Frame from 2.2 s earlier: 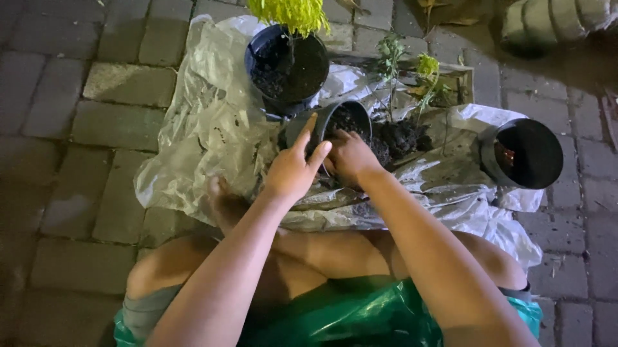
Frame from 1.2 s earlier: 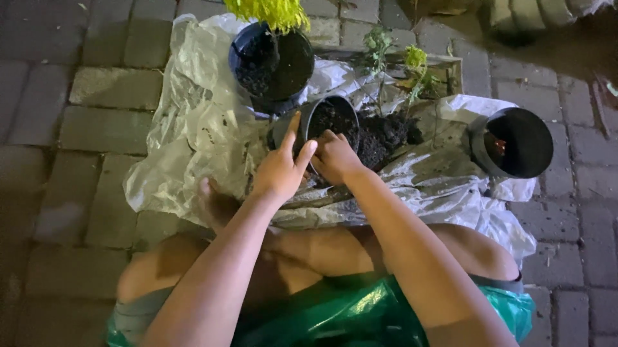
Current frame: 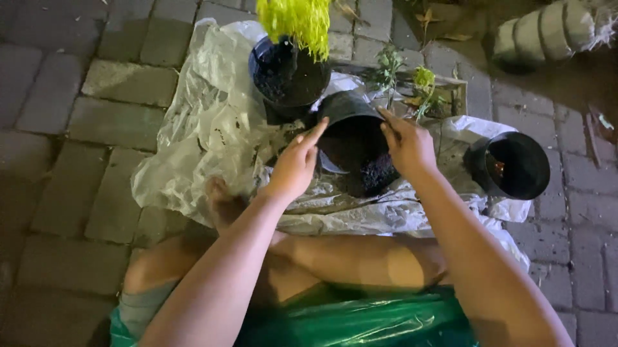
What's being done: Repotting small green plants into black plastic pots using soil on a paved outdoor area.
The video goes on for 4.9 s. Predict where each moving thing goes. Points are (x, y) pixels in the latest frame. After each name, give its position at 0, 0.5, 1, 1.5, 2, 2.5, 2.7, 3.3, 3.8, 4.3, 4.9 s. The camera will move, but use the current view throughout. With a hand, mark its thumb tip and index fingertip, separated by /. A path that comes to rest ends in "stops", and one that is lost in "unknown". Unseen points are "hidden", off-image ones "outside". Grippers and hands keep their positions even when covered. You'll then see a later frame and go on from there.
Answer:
black plastic pot: (350, 132) (363, 123) (335, 135) (349, 138) (344, 142) (341, 140) (344, 135) (354, 133) (363, 132) (327, 141) (358, 172)
dark potting soil: (367, 169) (350, 180) stops
left hand: (319, 150)/(328, 118) (328, 138)/(318, 115) (329, 145)/(306, 129) (343, 165)/(324, 116) (328, 176)/(320, 108) (337, 174)/(314, 105) (338, 171)/(316, 105) (337, 156)/(319, 108) (318, 155)/(340, 117) (286, 136)/(285, 122) (317, 157)/(330, 135)
right hand: (383, 127)/(383, 118) (399, 140)/(398, 116) (367, 163)/(357, 141) (361, 149)/(378, 130) (340, 166)/(376, 125) (336, 169)/(375, 121) (341, 169)/(381, 116) (352, 161)/(390, 109) (406, 137)/(394, 128) (385, 151)/(363, 140) (324, 179)/(325, 149)

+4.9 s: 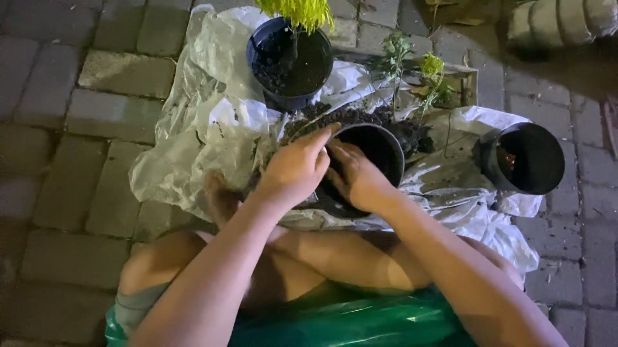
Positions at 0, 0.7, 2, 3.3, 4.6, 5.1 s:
black plastic pot: (361, 166) (363, 158) (369, 124) (253, 123) (266, 125) (272, 134)
dark potting soil: (333, 120) (333, 120) (333, 120) (333, 120) (335, 154) (346, 153)
left hand: (318, 151)/(331, 127) (324, 145)/(337, 121) (339, 165)/(335, 107) (209, 118)/(201, 108) (222, 128)/(216, 91) (229, 139)/(237, 99)
right hand: (326, 173)/(326, 142) (360, 175)/(357, 177) (378, 168)/(398, 108) (347, 162)/(351, 140) (337, 185)/(344, 132) (365, 142)/(371, 125)

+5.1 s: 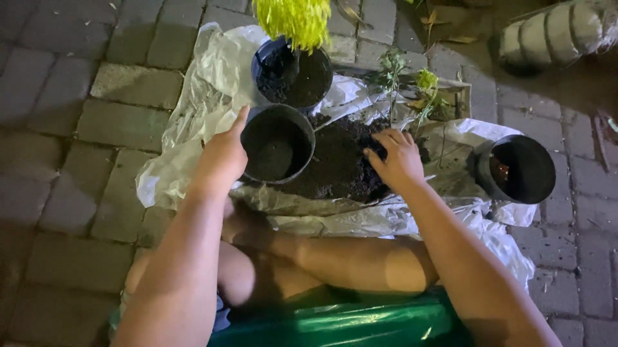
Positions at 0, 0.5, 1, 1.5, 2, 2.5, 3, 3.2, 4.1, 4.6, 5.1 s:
black plastic pot: (275, 144) (273, 144) (269, 131) (261, 135) (272, 143) stops
black pot with yellow-green leafy plant: (293, 71) (295, 71) (312, 69) (317, 81) stops
dark potting soil: (346, 162) (332, 170) (332, 170) (332, 170) (359, 162) (361, 162) (360, 172) (358, 166) (345, 170) (352, 168) (351, 170)
left hand: (235, 148)/(243, 111) (231, 141)/(240, 108) (230, 136)/(231, 103) (247, 110)/(242, 93) (319, 193)/(336, 173) (325, 192)/(343, 167) (349, 191)/(349, 173) (345, 200)/(345, 170) (328, 182)/(333, 157) (321, 192)/(336, 158) (336, 173)/(347, 154)
right hand: (364, 152)/(370, 136) (319, 95)/(334, 88) (342, 96)/(347, 86) (365, 167)/(374, 154) (381, 195)/(381, 158) (385, 189)/(378, 167) (379, 182)/(373, 165) (380, 176)/(375, 163) (362, 181)/(354, 164) (370, 201)/(366, 164) (362, 176)/(360, 161)

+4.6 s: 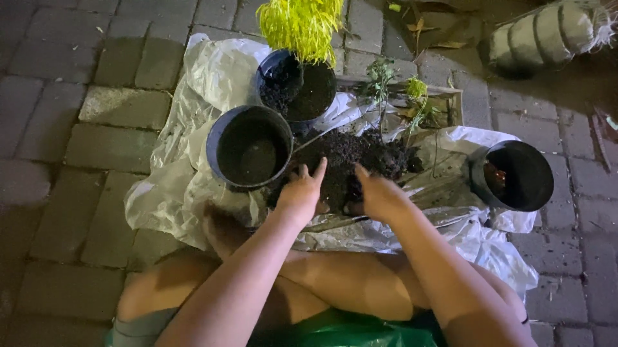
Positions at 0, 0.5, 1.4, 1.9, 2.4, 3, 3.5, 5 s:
dark green seedling with root ball: (380, 114) (380, 114) (380, 114) (380, 114) (380, 114) (375, 117) (351, 131) (375, 123)
small yellow-green tufted seedling: (416, 92) (416, 92) (416, 92) (416, 92) (416, 92) (399, 97) (362, 106) (365, 124)
dark potting soil: (340, 170) (339, 172) (339, 172) (351, 173) (351, 171) (345, 175) (311, 167) (311, 167)
left hand: (311, 195)/(324, 161) (324, 176)/(334, 157) (323, 181)/(335, 156) (330, 195)/(332, 163) (334, 197)/(334, 164) (333, 173)/(337, 149) (347, 154)/(342, 153) (347, 163)/(357, 152)
right hand: (359, 202)/(354, 166) (350, 177)/(348, 162) (351, 182)/(345, 163) (375, 161)/(388, 138) (372, 167)/(387, 144) (356, 161)/(371, 140) (340, 178)/(349, 143) (363, 153)/(351, 157)

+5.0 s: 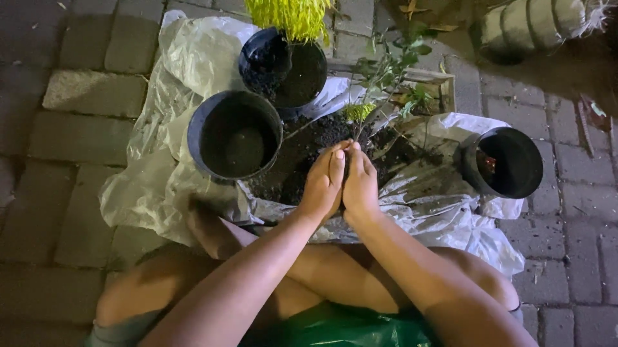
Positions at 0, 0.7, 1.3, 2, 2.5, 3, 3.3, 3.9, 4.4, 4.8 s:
dark green seedling with root ball: (367, 114) (372, 120) (384, 121) (385, 121) (392, 121) (410, 116) (389, 118) (384, 123) stops
dark potting soil: (304, 159) (304, 159) (304, 159) (304, 159) (304, 159) (304, 159) (304, 159) (327, 159) stops
left hand: (338, 156)/(348, 144) (334, 156)/(346, 154) (352, 156)/(345, 125) (368, 178)/(347, 136) (376, 183)/(348, 136) (341, 196)/(335, 153) (326, 198)/(330, 159) (318, 182)/(322, 151) (313, 167)/(327, 137) (324, 192)/(322, 159)
right hand: (356, 145)/(342, 149) (354, 143)/(341, 161) (375, 134)/(362, 131) (366, 157)/(358, 138) (368, 135)/(357, 148) (389, 141)/(403, 139) (386, 143)/(411, 127) (339, 176)/(334, 158) (354, 171)/(354, 142) (333, 172)/(335, 156)

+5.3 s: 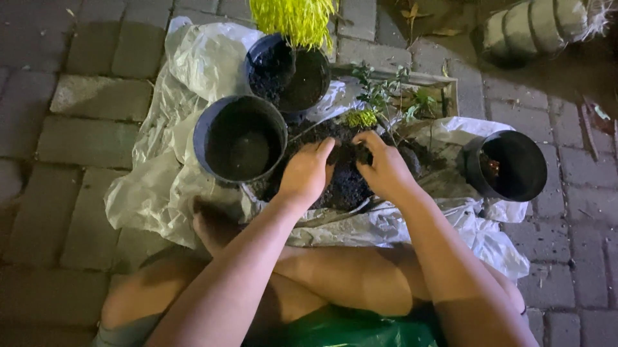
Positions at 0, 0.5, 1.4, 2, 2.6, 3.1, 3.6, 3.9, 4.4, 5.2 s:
left hand: (331, 160)/(334, 143) (325, 188)/(332, 150) (316, 193)/(321, 151) (318, 167)/(322, 137) (323, 190)/(321, 137) (323, 162)/(329, 135) (315, 179)/(322, 142) (320, 181)/(327, 160) (326, 159)/(335, 127) (319, 154)/(327, 132)
right hand: (360, 166)/(353, 143) (339, 184)/(347, 154) (333, 198)/(348, 158) (341, 166)/(339, 144) (325, 174)/(342, 140) (351, 161)/(347, 138) (352, 180)/(362, 155) (342, 186)/(339, 155) (350, 167)/(349, 136) (355, 160)/(345, 139)

